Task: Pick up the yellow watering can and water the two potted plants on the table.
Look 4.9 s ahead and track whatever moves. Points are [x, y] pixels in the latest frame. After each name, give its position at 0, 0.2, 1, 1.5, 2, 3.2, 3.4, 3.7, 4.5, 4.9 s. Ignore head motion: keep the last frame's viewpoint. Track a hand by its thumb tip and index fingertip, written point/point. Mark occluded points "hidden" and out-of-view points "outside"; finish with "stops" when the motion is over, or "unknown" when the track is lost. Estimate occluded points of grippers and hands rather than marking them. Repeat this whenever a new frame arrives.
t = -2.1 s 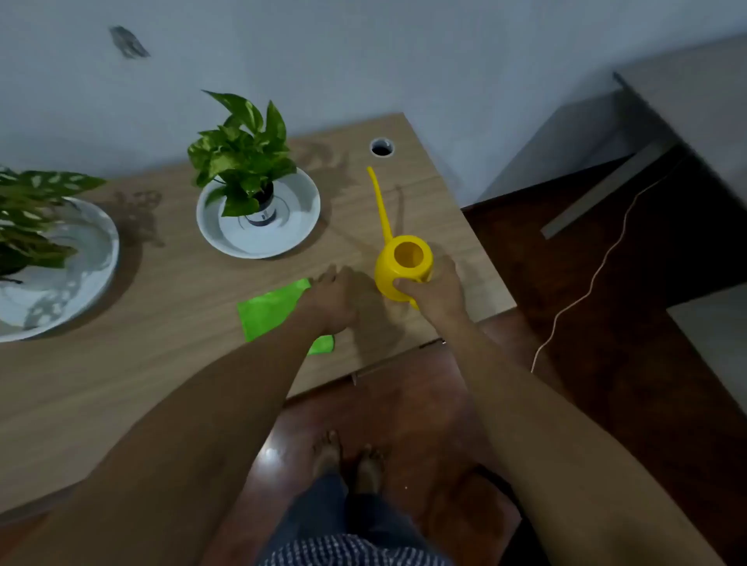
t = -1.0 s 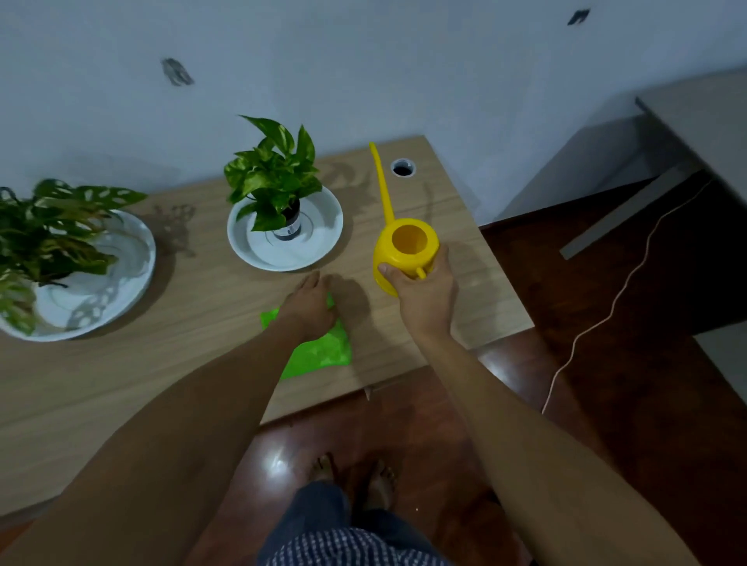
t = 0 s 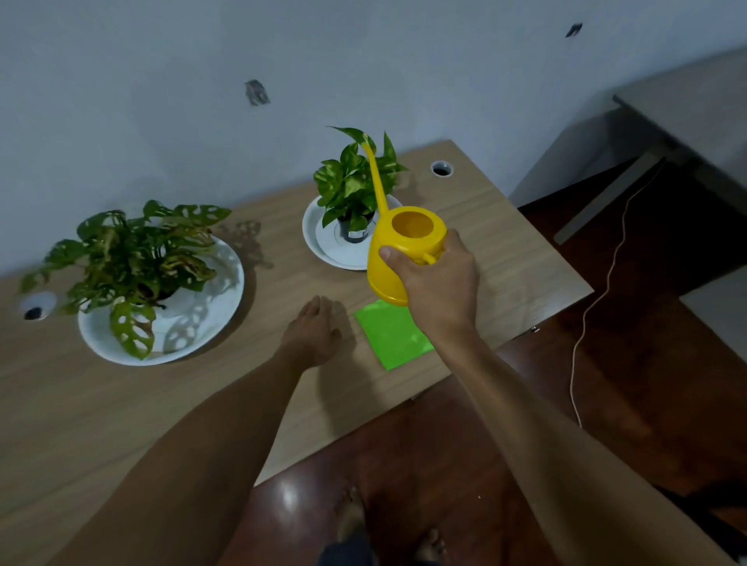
yellow watering can: [404, 249] [400, 255] [403, 256] [399, 249] [398, 248] [413, 251] [412, 251] [429, 247] [410, 239] [429, 256]
left hand: [340, 328]/[321, 300] [340, 338]/[325, 320] [342, 347]/[327, 320] stops
right hand: [384, 245]/[422, 229] [382, 248]/[419, 237] [387, 240]/[426, 238] [379, 231]/[418, 228] [378, 232]/[413, 226] [395, 231]/[427, 227] [391, 230]/[423, 227] [407, 225]/[444, 232] [388, 220]/[423, 223] [408, 234]/[446, 241]

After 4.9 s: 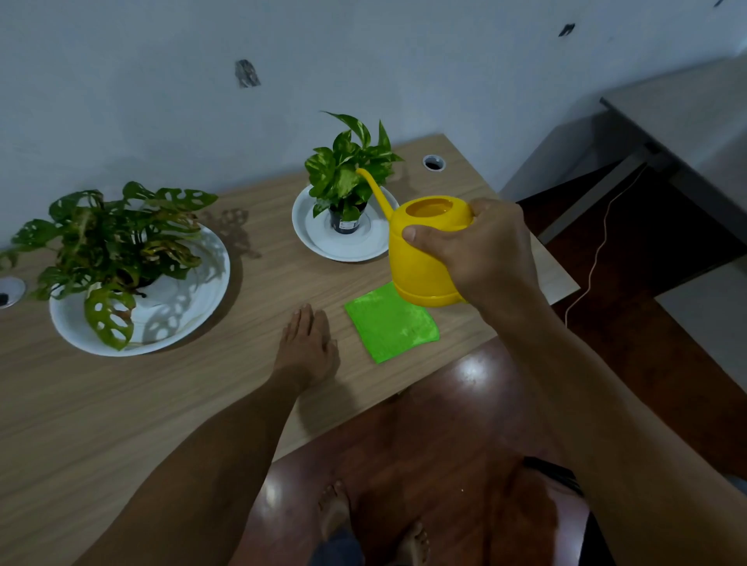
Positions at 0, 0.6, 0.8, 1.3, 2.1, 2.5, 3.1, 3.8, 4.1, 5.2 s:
yellow watering can: [427, 245] [438, 230] [430, 228] [422, 235] [214, 319] [158, 350] [134, 348] [142, 322] [126, 324] [131, 313]
left hand: [331, 341]/[317, 312] [331, 342]/[317, 312] [331, 341]/[317, 312] [320, 341]/[299, 312] [200, 409]/[172, 383] [186, 427]/[159, 399] stops
right hand: [406, 222]/[444, 231] [418, 200]/[456, 214] [413, 198]/[451, 214] [407, 214]/[438, 215] [181, 308]/[221, 281] [121, 339]/[162, 317] [82, 329]/[131, 305] [81, 304]/[140, 285] [55, 307]/[131, 288] [83, 284]/[159, 280]

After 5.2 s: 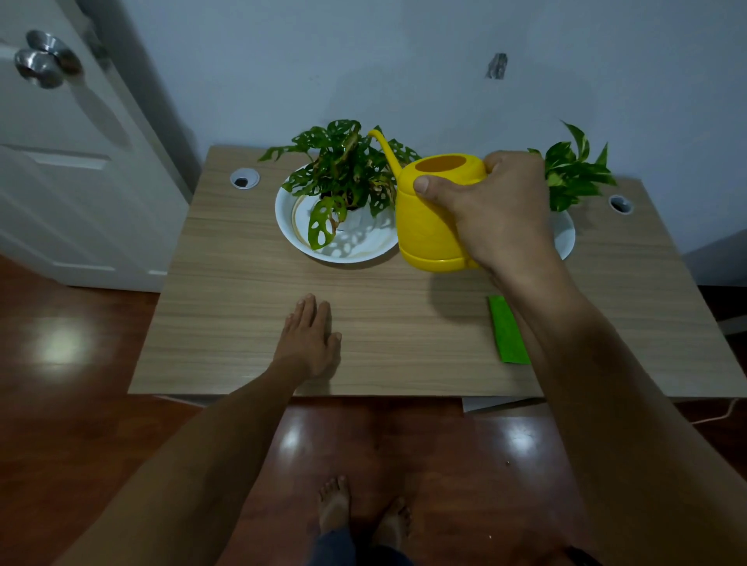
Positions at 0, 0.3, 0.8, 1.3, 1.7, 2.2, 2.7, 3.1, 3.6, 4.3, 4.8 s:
yellow watering can: [437, 208] [420, 204] [430, 221] [445, 206] [427, 204] [428, 220] [442, 209] [425, 206] [430, 224] [422, 228] [488, 231]
left hand: [336, 330]/[321, 300] [336, 332]/[321, 301] [337, 332]/[321, 300] [336, 331]/[321, 300] [336, 331]/[321, 301] [336, 332]/[321, 302] [336, 331]/[321, 301] [336, 332]/[322, 301] [336, 330]/[321, 301] [337, 332]/[323, 302] [400, 312]/[385, 276]
right hand: [417, 174]/[475, 190] [400, 170]/[456, 185] [406, 189]/[469, 200] [424, 172]/[487, 188] [405, 171]/[460, 187] [405, 188]/[466, 202] [419, 176]/[472, 190] [404, 175]/[463, 192] [407, 191]/[439, 190] [418, 204]/[438, 204] [506, 236]/[526, 217]

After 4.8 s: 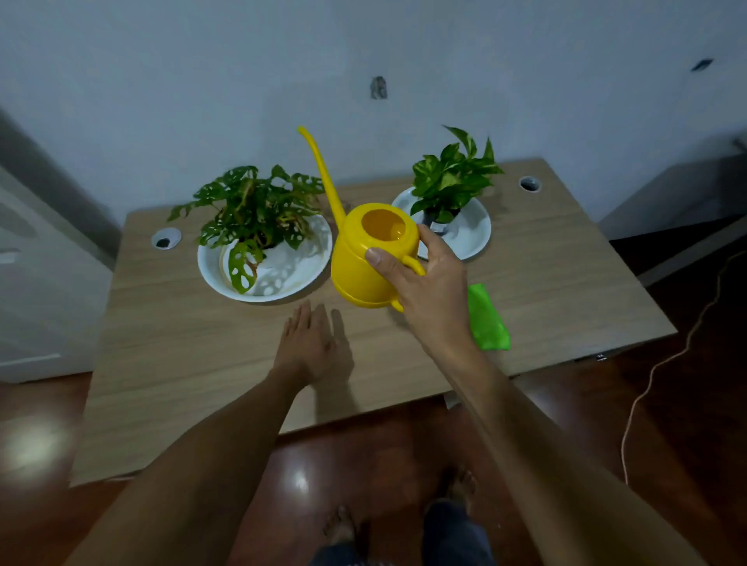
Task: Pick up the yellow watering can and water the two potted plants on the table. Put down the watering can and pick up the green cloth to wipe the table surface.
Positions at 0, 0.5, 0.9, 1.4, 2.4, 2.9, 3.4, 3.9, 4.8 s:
yellow watering can: [371, 249] [509, 250] [563, 272] [567, 288] stops
green cloth: [482, 319] [482, 319] [482, 319] [482, 319] [483, 314] [467, 320] [458, 304] [393, 293] [370, 258]
left hand: [334, 335]/[315, 304] [463, 305]/[441, 273] [518, 308]/[502, 273] [533, 317]/[520, 288] [472, 300]/[463, 297] [438, 311]/[430, 297] [423, 303]/[418, 294] [363, 277]/[358, 280] [308, 320]/[305, 299]
right hand: [375, 253]/[392, 231] [548, 248]/[556, 225] [600, 266]/[608, 249] [597, 280]/[606, 267] [517, 296]/[510, 278] [485, 300]/[476, 288] [471, 281]/[468, 282] [415, 268]/[413, 274] [349, 261]/[359, 242]

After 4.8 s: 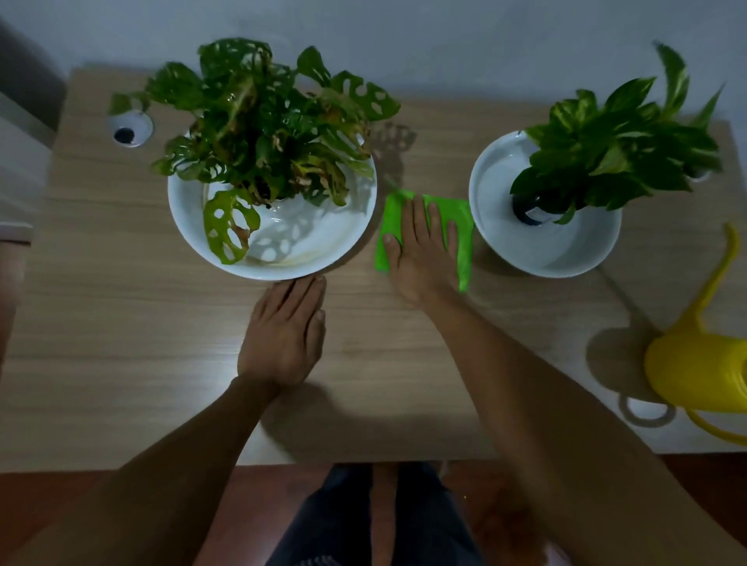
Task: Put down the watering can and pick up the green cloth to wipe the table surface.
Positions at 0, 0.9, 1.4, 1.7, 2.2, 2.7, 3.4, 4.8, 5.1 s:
green cloth: [425, 239] [404, 156] [400, 158] [405, 239] [404, 165] [392, 274] [248, 311] [168, 239] [152, 179]
left hand: [316, 314]/[317, 280] [317, 311]/[315, 277] [316, 310]/[314, 277] [315, 311]/[313, 277] [315, 311]/[313, 277] [309, 318]/[309, 291] [119, 309]/[106, 276] [70, 300]/[59, 265] [72, 301]/[58, 265]
right hand: [392, 234]/[413, 204] [363, 183]/[360, 147] [363, 186]/[356, 152] [372, 239]/[371, 212] [362, 185]/[359, 151] [351, 273]/[359, 242] [187, 313]/[205, 274] [97, 251]/[127, 209] [85, 187]/[95, 151]

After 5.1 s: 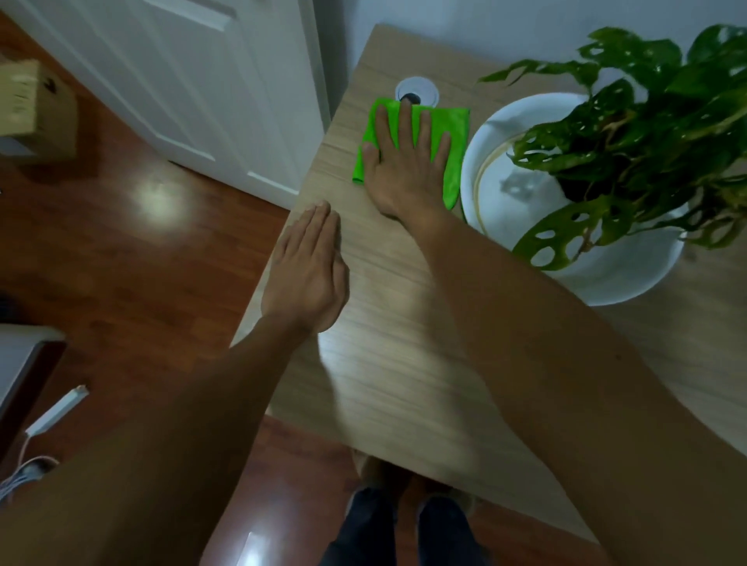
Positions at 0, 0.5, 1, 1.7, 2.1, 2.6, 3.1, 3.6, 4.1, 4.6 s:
green cloth: [412, 152] [424, 235] [444, 292] [655, 368] [717, 274] outside outside outside outside outside
left hand: [337, 253]/[329, 213] [322, 326]/[303, 286] [339, 345]/[322, 297] [559, 391]/[548, 340] [651, 408]/[623, 349] outside/[731, 376] outside outside outside [700, 456]/[688, 397]
right hand: [374, 144]/[388, 111] [384, 232]/[390, 193] [403, 297]/[401, 254] [608, 363]/[614, 318] [689, 260]/[694, 227] outside outside outside outside [737, 502]/[743, 451]

